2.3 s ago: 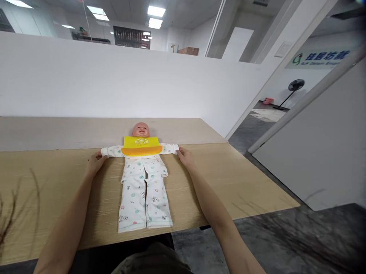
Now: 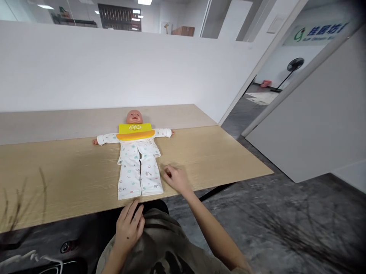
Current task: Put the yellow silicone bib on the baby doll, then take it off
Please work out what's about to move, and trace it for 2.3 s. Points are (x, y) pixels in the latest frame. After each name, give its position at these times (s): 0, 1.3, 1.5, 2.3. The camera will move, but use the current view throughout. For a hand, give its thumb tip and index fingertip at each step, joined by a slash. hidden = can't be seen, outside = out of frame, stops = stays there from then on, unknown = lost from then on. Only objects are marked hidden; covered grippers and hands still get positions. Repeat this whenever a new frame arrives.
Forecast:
left hand: (139, 216)/(146, 207) (144, 203)/(146, 193) stops

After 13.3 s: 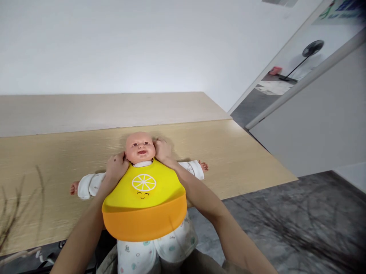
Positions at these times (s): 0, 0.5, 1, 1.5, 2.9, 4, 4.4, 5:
yellow silicone bib with orange pocket: (144, 199) (143, 200) (145, 198) (144, 196) (193, 190) hidden hidden (218, 145)
left hand: (124, 159)/(127, 160) (124, 158)/(127, 161) (123, 152)/(118, 140) (126, 153)/(127, 152) (117, 148)/(108, 139) (126, 153)/(122, 144) (121, 152)/(119, 145) unknown
right hand: (149, 148)/(152, 144) (154, 147)/(152, 148) (161, 132)/(162, 136) (132, 156)/(135, 156) (237, 119)/(232, 107) unknown

